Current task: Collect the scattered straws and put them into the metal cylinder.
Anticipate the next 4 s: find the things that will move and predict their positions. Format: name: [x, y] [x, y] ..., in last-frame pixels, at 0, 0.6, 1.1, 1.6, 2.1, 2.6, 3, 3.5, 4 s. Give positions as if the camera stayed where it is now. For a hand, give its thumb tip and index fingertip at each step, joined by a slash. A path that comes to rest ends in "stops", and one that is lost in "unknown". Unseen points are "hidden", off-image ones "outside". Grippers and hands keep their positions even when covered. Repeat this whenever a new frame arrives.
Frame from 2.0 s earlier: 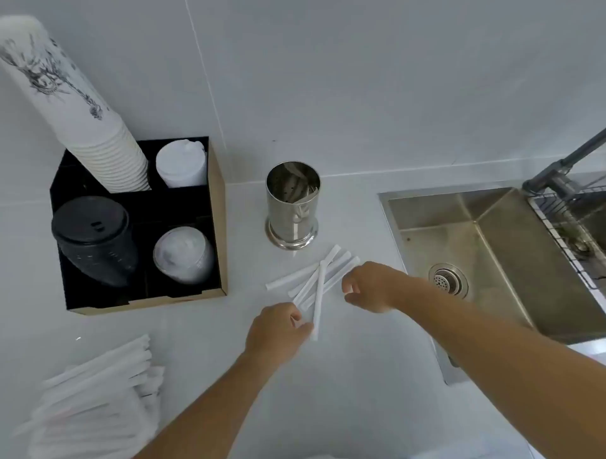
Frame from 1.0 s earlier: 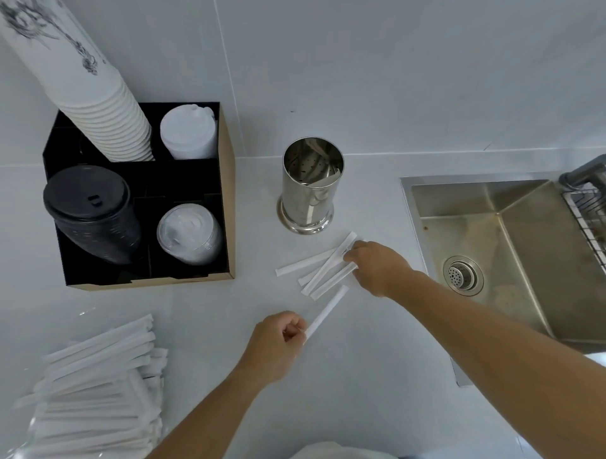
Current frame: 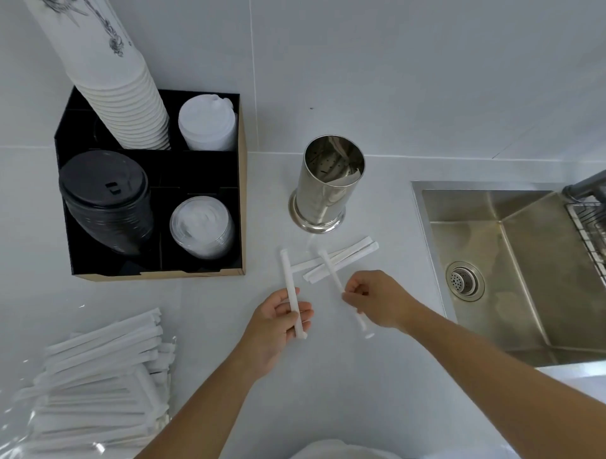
white paper-wrapped straw: [292, 293] [292, 285] [280, 281] [276, 278] [280, 279] [288, 279] [279, 279] stops
white paper-wrapped straw: [345, 293] [293, 313] [281, 309] [275, 304] [279, 301] [290, 307] [281, 310] [274, 312] hidden
white paper-wrapped straw: [338, 258] [338, 258] [331, 263] [332, 265] [317, 279] [289, 305] [280, 302] hidden hidden
white paper-wrapped straw: [346, 262] [346, 262] [346, 262] [346, 262] [346, 262] [346, 262] [343, 268] [341, 276] [297, 309]
left hand: [298, 316]/[303, 294] [294, 290]/[307, 297] [284, 287]/[294, 284] [277, 287]/[287, 283] [281, 284]/[292, 282] [295, 281]/[302, 282] [283, 285]/[292, 284] [270, 278]/[288, 285] [263, 269]/[292, 282]
right hand: [346, 295]/[352, 301] [320, 286]/[316, 291] [346, 252]/[338, 249] [348, 258]/[345, 260] [319, 286]/[321, 281] [313, 303]/[310, 302] [360, 262]/[348, 258] [360, 276]/[353, 274] [306, 319]/[299, 314]

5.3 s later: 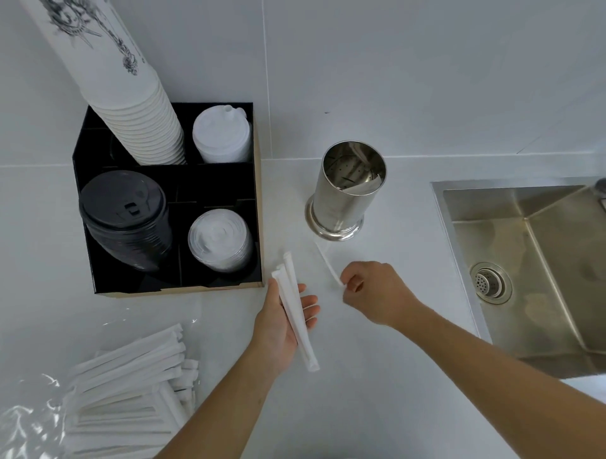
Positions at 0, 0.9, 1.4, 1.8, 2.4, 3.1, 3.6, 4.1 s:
white paper-wrapped straw: [295, 295] [302, 297] [289, 237] [333, 116] [353, 125] [373, 147] [389, 164] [389, 164]
left hand: [277, 276]/[308, 290] [301, 266]/[313, 269] [297, 201]/[294, 232] [357, 87]/[338, 134] [374, 108]/[364, 143] [373, 121]/[371, 162] [375, 122]/[388, 155] [359, 237]/[370, 253]
right hand: [350, 293]/[343, 289] [382, 302]/[381, 281] [391, 304]/[399, 273] [391, 306]/[397, 281] [395, 302]/[394, 281] [394, 302]/[395, 280] [391, 307]/[395, 280] [394, 303]/[398, 272]

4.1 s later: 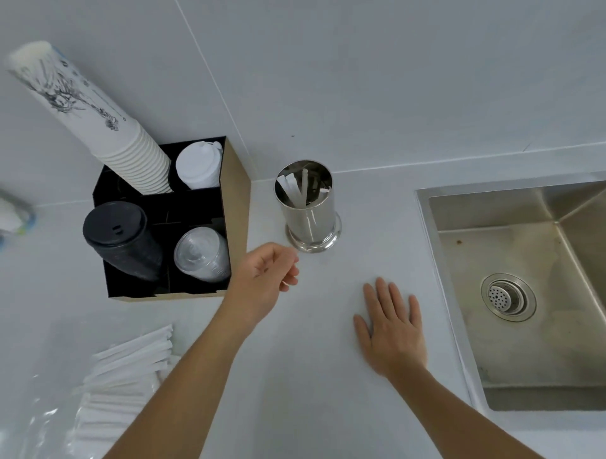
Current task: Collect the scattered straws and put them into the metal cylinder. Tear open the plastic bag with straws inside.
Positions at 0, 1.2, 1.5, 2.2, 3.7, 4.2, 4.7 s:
clear plastic bag of straws: [112, 390] [85, 424] [83, 419] [61, 423] [338, 404] [332, 402] [334, 390]
left hand: [291, 249]/[297, 263] [71, 405]/[71, 412] [34, 397]/[37, 403] [34, 395]/[33, 405] [260, 408]/[249, 420] [250, 371]/[245, 370] [247, 329]/[253, 321]
right hand: [361, 314]/[371, 283] [204, 366]/[207, 378] [178, 379]/[178, 384] [186, 384]/[179, 391] [420, 345]/[417, 345] [296, 394]/[306, 361] [272, 402]/[285, 363]

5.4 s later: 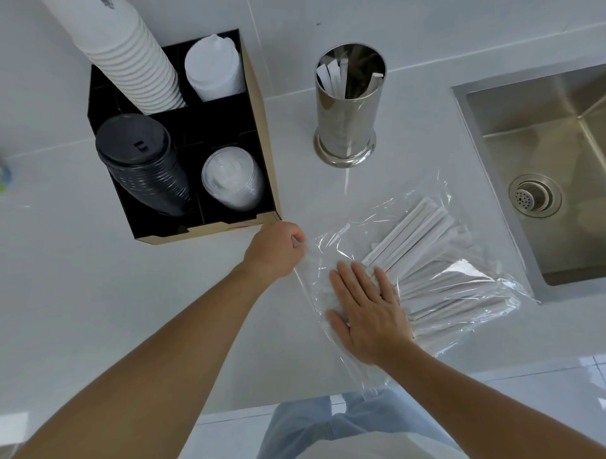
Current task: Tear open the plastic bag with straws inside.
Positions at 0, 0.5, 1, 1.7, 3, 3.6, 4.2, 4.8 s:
left hand: [302, 246]/[304, 244] [302, 249]/[303, 252] [301, 259]/[300, 247] [302, 253]/[297, 251] [301, 258]/[297, 256] [289, 269]/[291, 268] [289, 265]/[296, 269] [316, 288]/[325, 286]
right hand: [331, 309]/[338, 272] [332, 310]/[338, 273] [332, 310]/[338, 273] [333, 309]/[338, 272] [332, 310]/[338, 273] [333, 310]/[338, 274] [347, 317]/[353, 278] [348, 315]/[353, 276]

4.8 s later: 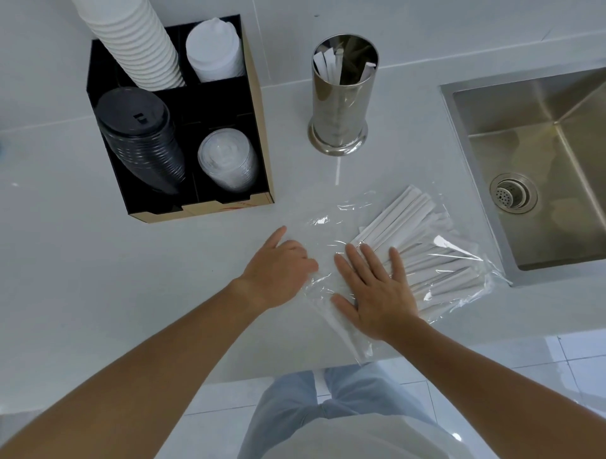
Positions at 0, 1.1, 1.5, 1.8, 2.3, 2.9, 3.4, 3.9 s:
clear plastic bag of straws: [400, 265] [395, 263] [386, 262] [379, 262] [374, 262] [379, 269] [383, 270] [386, 261]
left hand: [306, 267]/[314, 267] [293, 288]/[298, 292] [279, 292]/[297, 280] [254, 282]/[265, 285] [254, 270]/[261, 263] [282, 316]/[275, 305] [352, 326]/[346, 326] [345, 307]/[345, 307]
right hand: [335, 294]/[341, 259] [360, 288]/[352, 262] [353, 283]/[350, 256] [342, 276]/[342, 247] [361, 259]/[351, 233] [382, 202]/[369, 181] [370, 205]/[378, 205] [385, 185]/[400, 195]

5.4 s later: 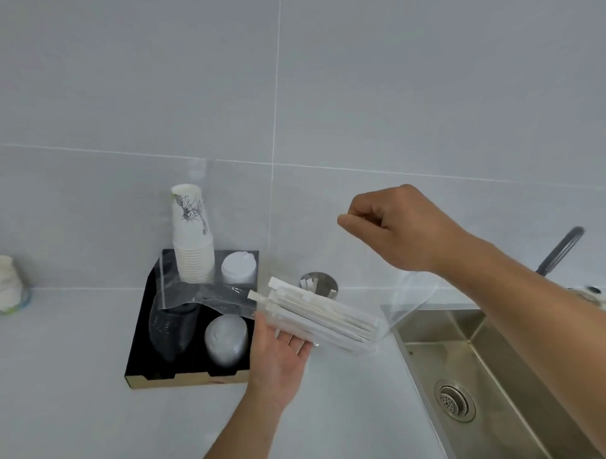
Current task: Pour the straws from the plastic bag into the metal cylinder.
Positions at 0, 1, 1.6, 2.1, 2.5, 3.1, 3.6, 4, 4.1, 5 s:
clear plastic bag of straws: [305, 293] [350, 287] [375, 266] [419, 278] [422, 288] [421, 286] [426, 281] [427, 272] [424, 271] [397, 264]
left hand: [263, 309]/[289, 298] [336, 290]/[344, 282] [353, 263]/[368, 257] [383, 270]/[403, 264] [359, 291]/[390, 278] [324, 289]/[339, 288] [322, 278]/[343, 280] [348, 272]/[366, 277] [356, 268]/[373, 271] [353, 268]/[367, 263]
right hand: [341, 214]/[367, 236] [412, 205]/[409, 212] [459, 250]/[452, 259] [501, 229]/[489, 242] [495, 234]/[487, 254] [485, 227]/[474, 240] [488, 216]/[476, 230] [475, 207]/[467, 220] [472, 205]/[463, 220] [429, 191]/[424, 207]

